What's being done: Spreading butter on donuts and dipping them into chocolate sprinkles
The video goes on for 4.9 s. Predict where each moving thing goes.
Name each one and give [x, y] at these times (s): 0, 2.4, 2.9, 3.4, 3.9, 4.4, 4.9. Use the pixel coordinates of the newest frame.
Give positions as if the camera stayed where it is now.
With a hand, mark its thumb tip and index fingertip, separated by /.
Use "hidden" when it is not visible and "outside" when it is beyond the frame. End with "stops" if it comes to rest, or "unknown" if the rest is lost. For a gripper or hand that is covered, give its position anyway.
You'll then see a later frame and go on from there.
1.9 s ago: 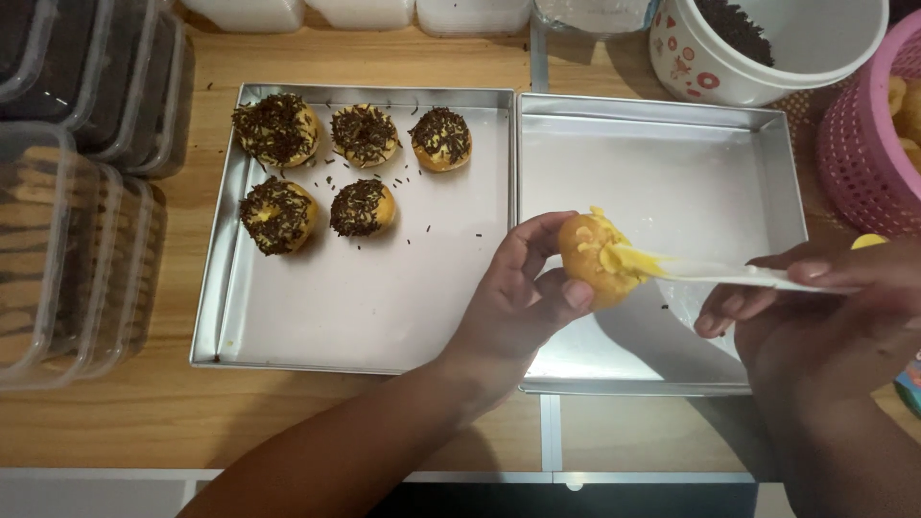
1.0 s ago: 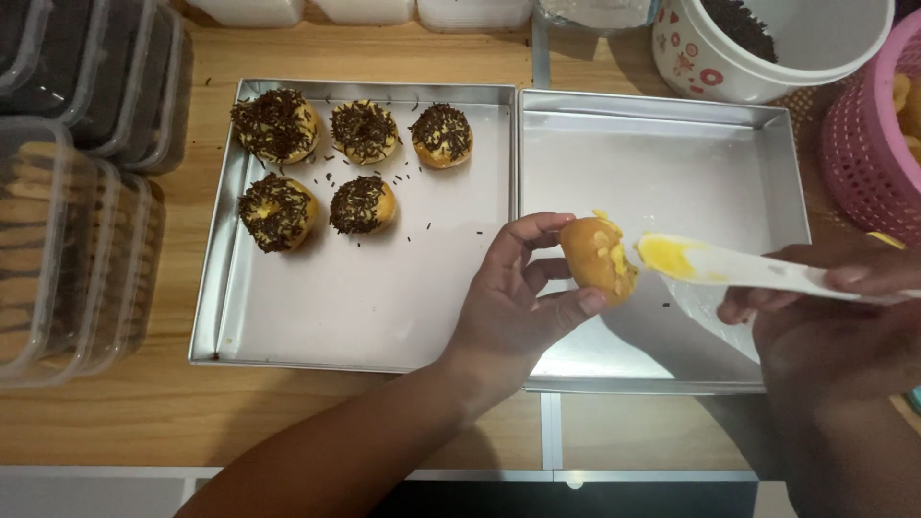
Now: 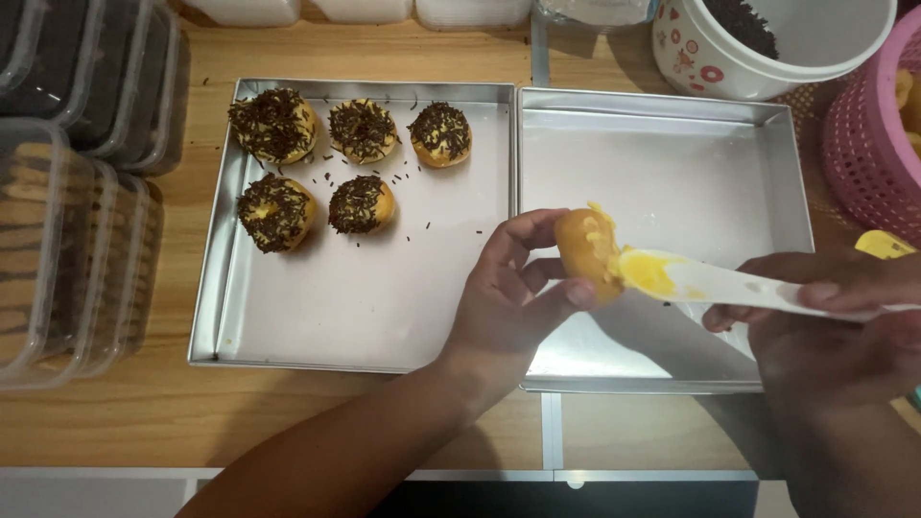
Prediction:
small buttered donut: [590, 256] [595, 246] [594, 257] [590, 263] [592, 260] [588, 253] [600, 280]
white plastic spoon: [760, 292] [769, 280] [775, 292] [780, 292] [769, 281] [769, 293] [755, 296]
left hand: [593, 290]/[562, 224] [564, 271]/[582, 210] [561, 273]/[594, 217] [553, 266]/[593, 215] [555, 262]/[580, 226] [552, 259]/[571, 224] [562, 286]/[603, 225]
right hand: outside/[827, 310] [827, 292]/[743, 308] [864, 296]/[843, 289] [825, 278]/[751, 299] [917, 334]/[848, 308] [848, 250]/[762, 294] [768, 259]/[724, 307]

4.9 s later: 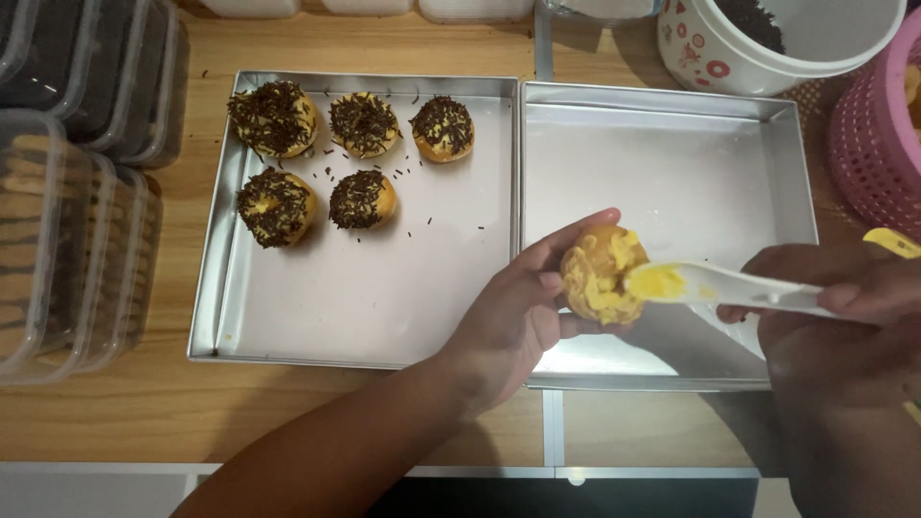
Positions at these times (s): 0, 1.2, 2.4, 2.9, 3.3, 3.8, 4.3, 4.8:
small buttered donut: [604, 275] [609, 295] [601, 283] [601, 284] [607, 305] [616, 321] [605, 284] [594, 276]
white plastic spoon: [760, 292] [782, 279] [775, 268] [777, 263] [777, 268] [786, 264] [781, 287] [768, 274]
left hand: [567, 281]/[608, 219] [577, 294]/[635, 256] [559, 263]/[632, 244] [561, 263]/[637, 247] [564, 281]/[648, 261] [571, 298]/[655, 287] [558, 285]/[622, 243] [554, 273]/[617, 235]
right hand: [773, 255]/[729, 303] [920, 272]/[867, 269] [910, 337]/[832, 310] [918, 278]/[847, 279] outside/[849, 264] [917, 284]/[849, 264] [852, 289]/[816, 330] [910, 256]/[837, 264]

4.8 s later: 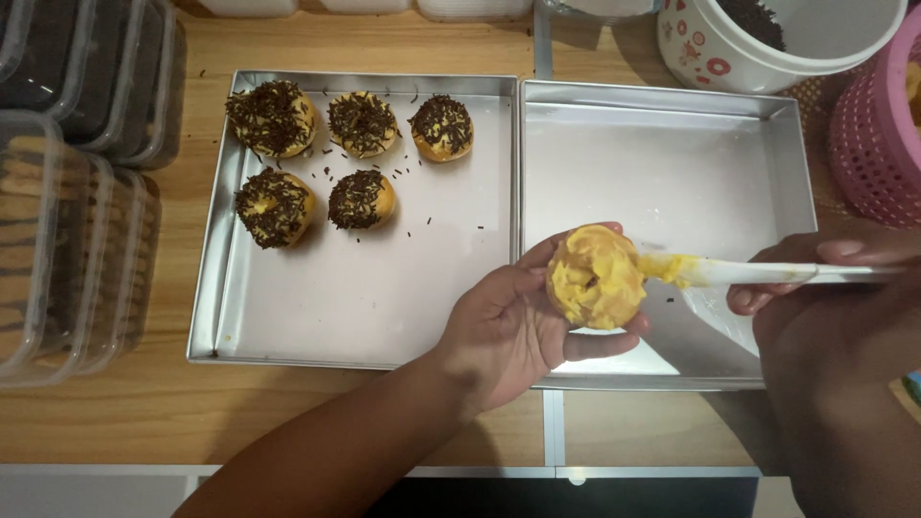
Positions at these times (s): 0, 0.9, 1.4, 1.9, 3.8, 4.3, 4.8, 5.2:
small buttered donut: [596, 276] [579, 238] [573, 232] [581, 235] [597, 242] [600, 252] stops
white plastic spoon: [770, 273] [734, 301] [711, 319] [697, 336] [746, 313] [745, 307] [760, 303] [749, 300]
left hand: [556, 273]/[618, 235] [540, 249]/[569, 216] [549, 255]/[545, 218] [574, 270]/[538, 220] [553, 244]/[593, 213] [557, 260]/[600, 217] [557, 258]/[585, 210] [569, 268]/[577, 212]

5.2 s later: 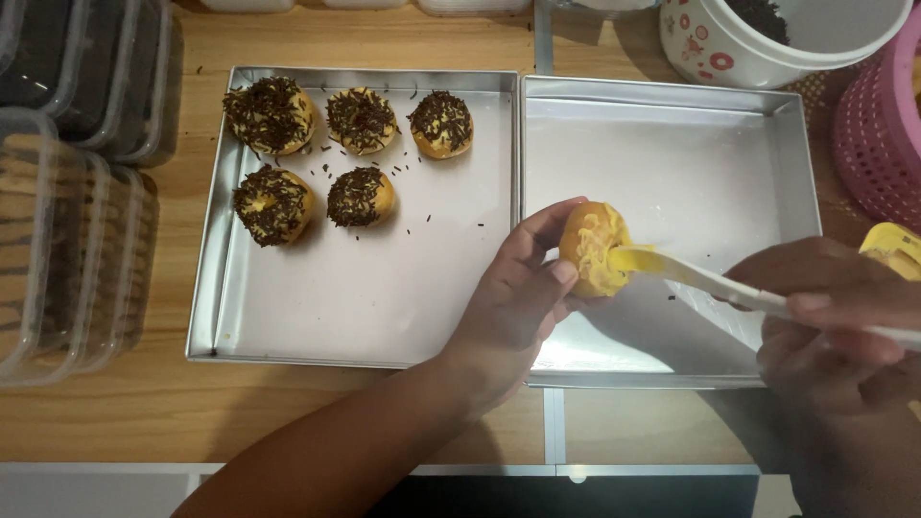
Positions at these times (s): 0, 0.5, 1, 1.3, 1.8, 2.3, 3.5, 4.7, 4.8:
small buttered donut: [596, 249] [611, 264] [630, 307] [626, 316] [625, 264] [634, 270] [631, 280] [638, 318] [637, 318]
white plastic spoon: [751, 298] [794, 217] [763, 265] [768, 266] [835, 248] [818, 260] [797, 277] [797, 269] [796, 268]
left hand: [569, 265]/[578, 208] [566, 265]/[610, 223] [577, 272]/[644, 268] [574, 272]/[652, 281] [570, 269]/[627, 226] [599, 292]/[619, 222] [592, 290]/[620, 243] [613, 352]/[638, 279] [613, 354]/[639, 280]
right hand: [824, 353]/[754, 291] outside/[902, 213] [865, 226]/[813, 261] [873, 217]/[824, 257] [901, 257]/[918, 244] [882, 245]/[877, 306] outside/[851, 328] [906, 223]/[879, 237] [896, 204]/[882, 237]

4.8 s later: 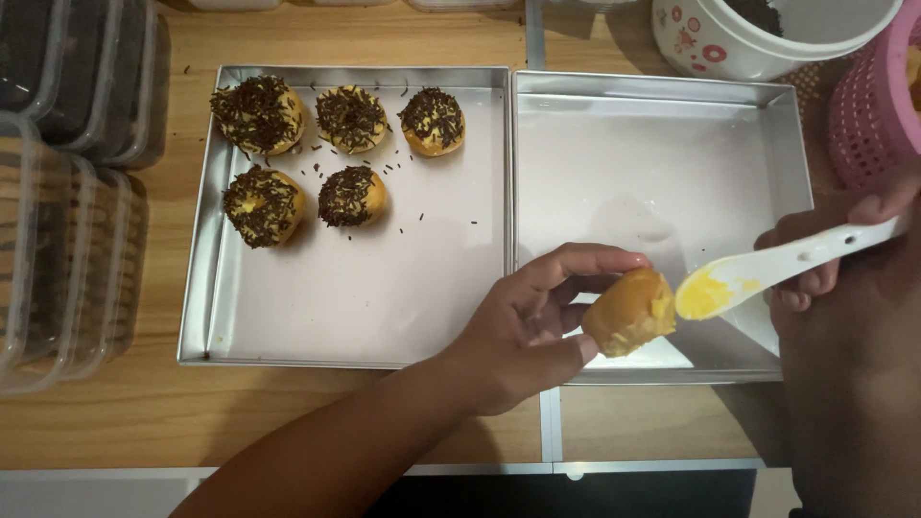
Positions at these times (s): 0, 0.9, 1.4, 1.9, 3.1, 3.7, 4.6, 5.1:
small buttered donut: [629, 312] [639, 338] [637, 337] [633, 316] [613, 263] [604, 249] [599, 259] [630, 282]
white plastic spoon: [789, 259] [786, 270] [784, 275] [785, 267] [796, 260] [775, 265] [769, 268] [786, 252]
left hand: [605, 348]/[630, 274] [601, 331]/[653, 295] [598, 325]/[654, 297] [587, 295]/[631, 281] [566, 269]/[600, 233] [563, 263]/[579, 225] [603, 307]/[563, 234] [620, 339]/[593, 253]
right hand: [888, 192]/[874, 226] [908, 223]/[860, 234] [915, 225]/[856, 237] [887, 222]/[862, 247] outside/[875, 267] [883, 254]/[865, 292] [901, 256]/[871, 272] [897, 241]/[852, 245]

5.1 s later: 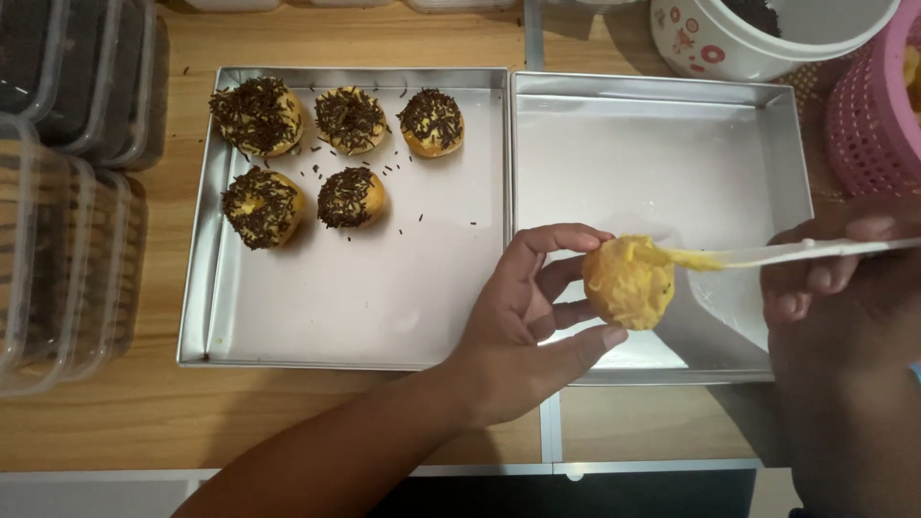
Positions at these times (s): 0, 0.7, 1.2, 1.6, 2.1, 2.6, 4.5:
small buttered donut: [629, 282] [628, 284] [620, 272] [605, 265] [608, 262] [613, 263] [595, 266]
white plastic spoon: [784, 252] [776, 268] [780, 269] [802, 271] [802, 272] [792, 257] outside
left hand: [619, 338]/[592, 253] [626, 337]/[600, 255] [615, 321]/[581, 246] [606, 308]/[573, 237] [603, 307]/[568, 235] [595, 298]/[581, 226] [568, 289]/[584, 225]
right hand: [895, 241]/[851, 245] [914, 264]/[841, 249] [899, 261]/[860, 270] outside/[869, 258] outside/[866, 268] outside/[884, 256] outside

